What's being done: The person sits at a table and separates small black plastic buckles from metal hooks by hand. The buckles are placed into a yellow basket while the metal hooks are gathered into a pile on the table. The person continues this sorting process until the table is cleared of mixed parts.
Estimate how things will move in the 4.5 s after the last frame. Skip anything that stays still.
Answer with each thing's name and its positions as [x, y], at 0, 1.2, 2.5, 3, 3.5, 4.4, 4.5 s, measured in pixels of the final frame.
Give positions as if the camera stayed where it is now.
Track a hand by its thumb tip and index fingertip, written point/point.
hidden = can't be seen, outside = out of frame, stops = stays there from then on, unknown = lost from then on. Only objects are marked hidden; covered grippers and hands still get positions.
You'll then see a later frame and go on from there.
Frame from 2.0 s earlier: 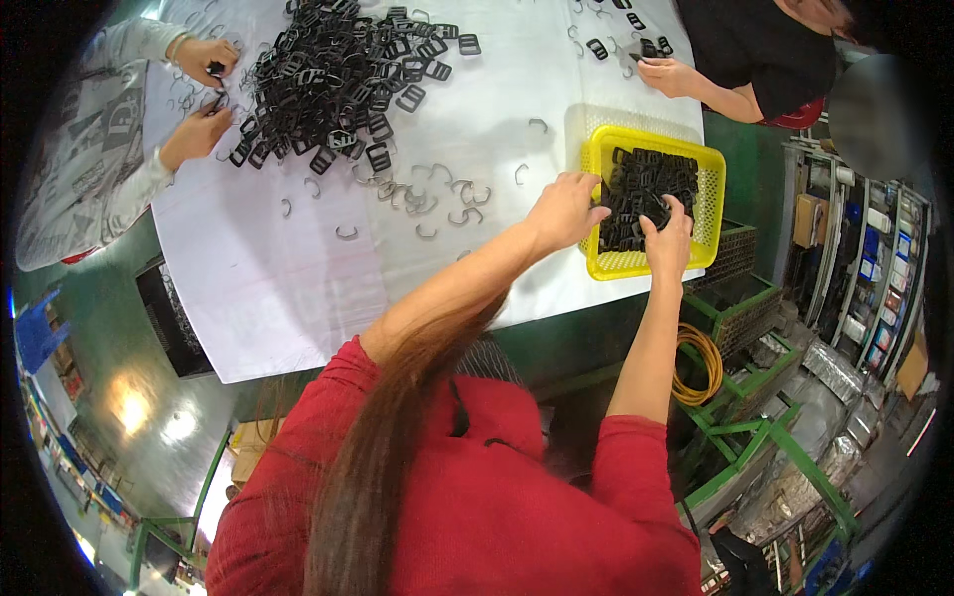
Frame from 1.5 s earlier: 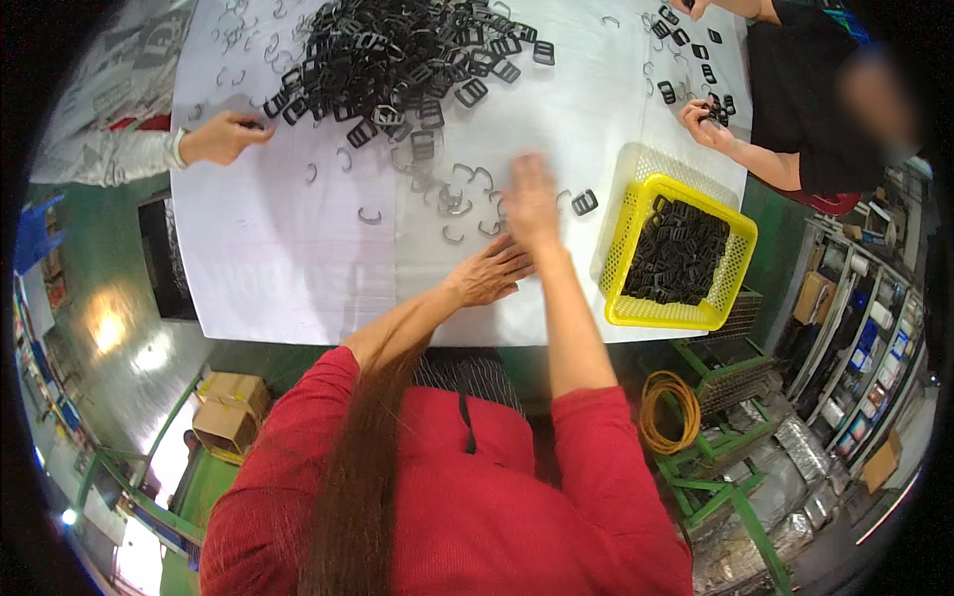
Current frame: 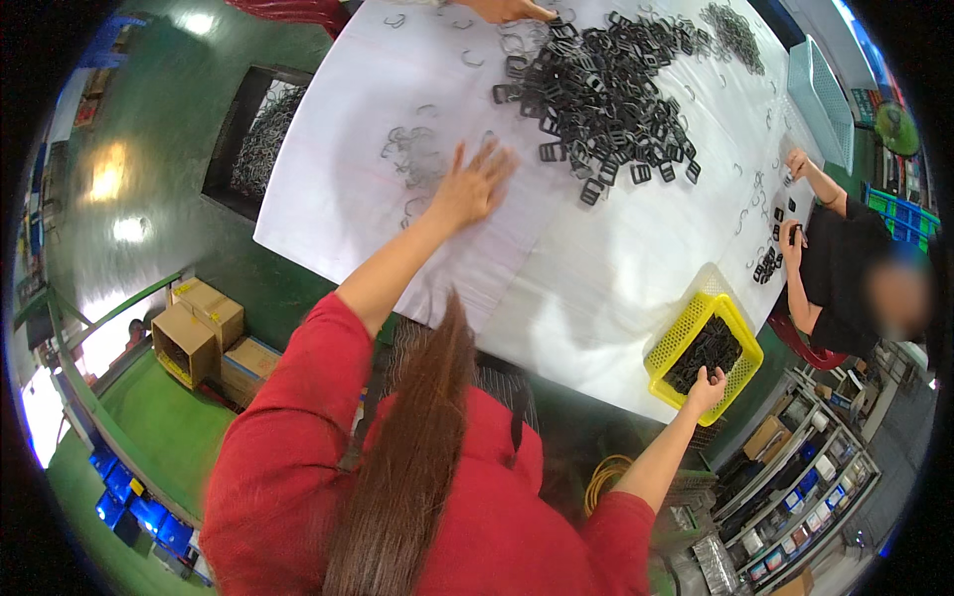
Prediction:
handful of black plastic buckles: hidden hidden [648, 243] [622, 287] [627, 256] [631, 332] [629, 332]
left hand: [500, 190]/[513, 158] [340, 132]/[344, 104] [576, 177]/[573, 154] [549, 282]/[569, 283] [589, 244]/[604, 228] [620, 206]/[608, 203] [627, 221]/[622, 200]
right hand: [700, 366]/[713, 366] [636, 310]/[644, 301] [645, 243]/[646, 231] [631, 280]/[628, 282] [618, 259]/[632, 252] [634, 327]/[634, 322] [633, 327]/[633, 323]

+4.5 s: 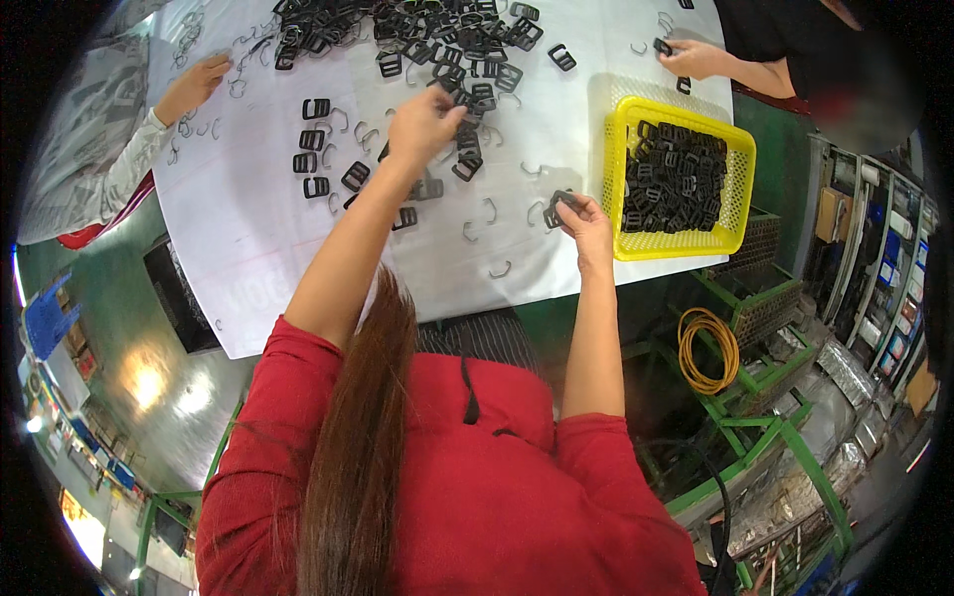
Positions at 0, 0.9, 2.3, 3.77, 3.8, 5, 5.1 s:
handful of black plastic buckles: [562, 209] [550, 161] [550, 173] hidden hidden hidden hidden
handful of black plastic buckles: hidden hidden hidden [394, 108] [394, 109] [274, 175] [288, 171]
left hand: [461, 111]/[445, 96] [491, 118]/[467, 98] [465, 132]/[452, 141] [394, 101]/[376, 100] [397, 102]/[378, 100] [263, 148]/[277, 157] [279, 142]/[288, 147]
right hand: [560, 202]/[562, 196] [563, 146]/[553, 137] [560, 176]/[561, 172] [428, 117]/[445, 105] [423, 111]/[440, 99] [476, 147]/[507, 135] [466, 147]/[502, 130]

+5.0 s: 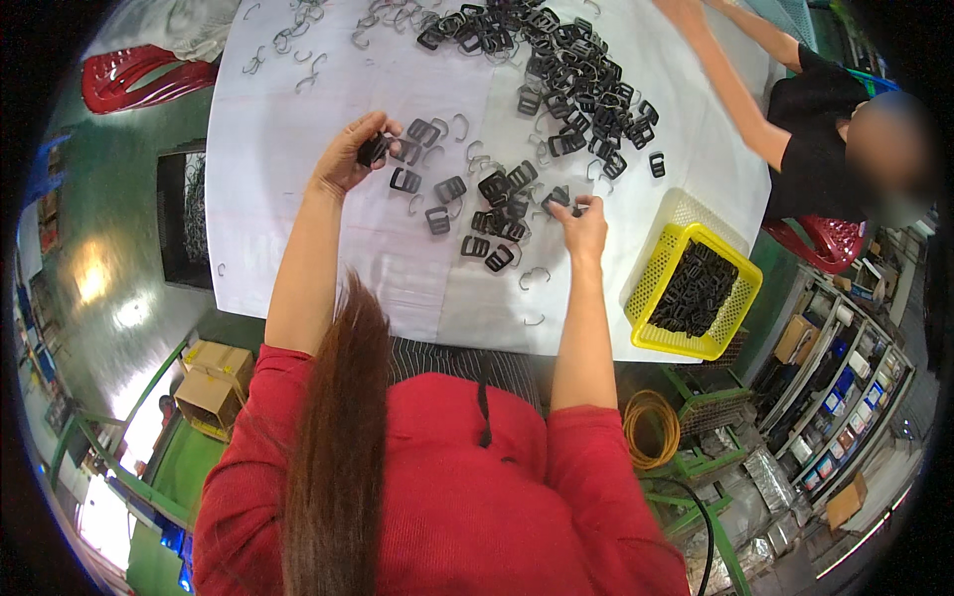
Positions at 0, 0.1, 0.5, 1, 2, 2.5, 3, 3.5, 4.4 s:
handful of black plastic buckles: hidden hidden hidden hidden hidden hidden [514, 159] [468, 151] [577, 213]
left hand: [376, 115]/[383, 130] [391, 117]/[396, 126] [410, 152]/[385, 136] [403, 185]/[386, 166] [505, 152]/[505, 132] [488, 197]/[476, 174] [421, 191]/[417, 193] [388, 183]/[392, 188] [433, 209]/[416, 206]
right hand: [553, 206]/[581, 205] [543, 200]/[578, 199] [465, 161]/[487, 134] [429, 119]/[434, 109] [557, 190]/[569, 175] [495, 179]/[514, 153] [518, 151]/[510, 151] [473, 151]/[476, 148] [572, 183]/[566, 176]

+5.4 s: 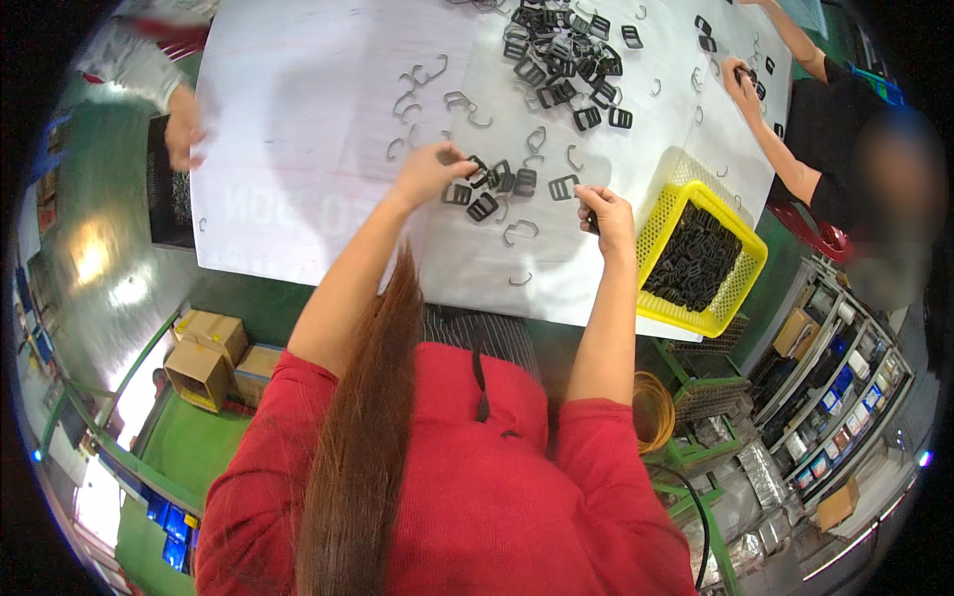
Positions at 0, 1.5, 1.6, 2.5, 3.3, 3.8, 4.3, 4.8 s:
bunch of metal hooks: [444, 113] [444, 113] [444, 113] [444, 113] [444, 109] [461, 131] [433, 120] [361, 130]
handful of black plastic buckles: [592, 218] [630, 207] [691, 241] hidden hidden hidden hidden hidden
left hand: [469, 168]/[458, 162] [441, 190]/[432, 182] [446, 194]/[433, 177] [431, 190]/[431, 175] [516, 123]/[506, 113] [616, 222]/[634, 192] [543, 147]/[556, 112] [470, 219]/[495, 197]
right hand: [577, 189]/[579, 193] [618, 215]/[634, 211] [681, 236]/[690, 238] [652, 230]/[657, 241] [467, 147]/[497, 120] [550, 277]/[562, 262] [600, 265]/[614, 248] [552, 230]/[557, 209]

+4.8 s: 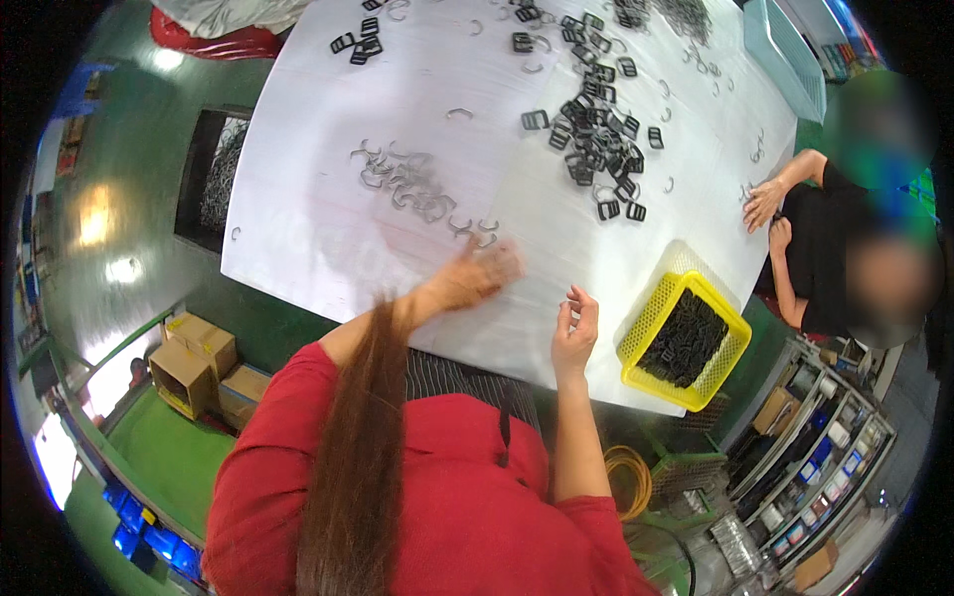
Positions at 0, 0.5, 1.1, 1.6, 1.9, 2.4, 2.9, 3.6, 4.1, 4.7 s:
bunch of metal hooks: [410, 185] [390, 174] [300, 200] hidden hidden hidden hidden hidden hidden hidden
bunch of black plastic buckles: hidden hidden hidden hidden [575, 42] [575, 42] [571, 70] [554, 228] hidden hidden
handful of black plastic buckles: hidden hidden hidden hidden hidden hidden hidden [521, 205] [532, 171] hidden
handful of black plastic buckles: hidden hidden hidden hidden hidden hidden hidden [613, 282] [632, 212] [644, 142]
left hand: [493, 287]/[519, 270] [451, 139]/[447, 108] [469, 218]/[484, 190] [239, 193]/[229, 170] [306, 177]/[309, 149] [390, 138]/[390, 105] [426, 131]/[417, 100] [508, 217]/[529, 193] [531, 165]/[533, 159] [591, 186]/[571, 172]
right hand: [566, 306]/[574, 288] [572, 306]/[569, 295] [479, 293]/[472, 286] [403, 306]/[400, 298] [410, 297]/[406, 291] [580, 140]/[579, 132] [550, 89]/[561, 60] [606, 275]/[613, 265] [617, 196]/[623, 205] [624, 138]/[636, 141]

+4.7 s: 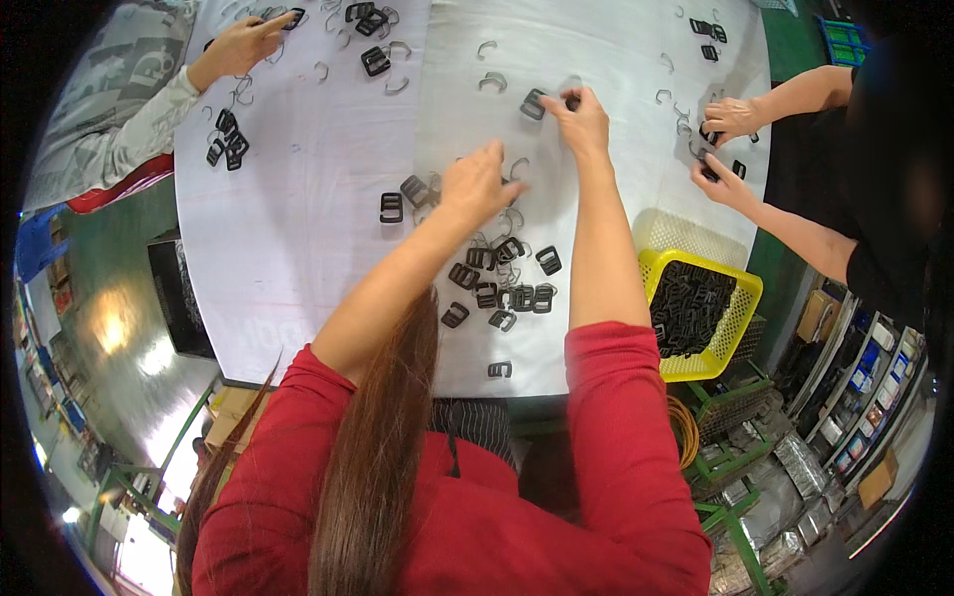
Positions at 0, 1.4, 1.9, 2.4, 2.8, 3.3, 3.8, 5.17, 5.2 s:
handful of black plastic buckles: hidden [432, 238] [675, 291] hidden hidden hidden hidden hidden hidden
handful of black plastic buckles: [571, 101] [546, 250] [706, 323] hidden hidden hidden hidden hidden hidden
handful of black plastic buckles: hidden hidden hidden [539, 285] [489, 200] [520, 241] [524, 239] hidden hidden
left hand: [519, 184]/[491, 175] [450, 225]/[449, 223] [687, 303]/[682, 266] [512, 289]/[511, 277] [370, 238]/[374, 243] [410, 287]/[390, 272] [422, 278]/[422, 278] [457, 283]/[454, 269] [455, 285]/[450, 273]
right hand: [543, 107]/[561, 102] [532, 258]/[554, 249] [692, 321]/[708, 315] [527, 292]/[542, 279] [459, 204]/[485, 199] [556, 223]/[544, 216] [524, 238]/[539, 238] [404, 177]/[422, 153] [406, 180]/[425, 157]

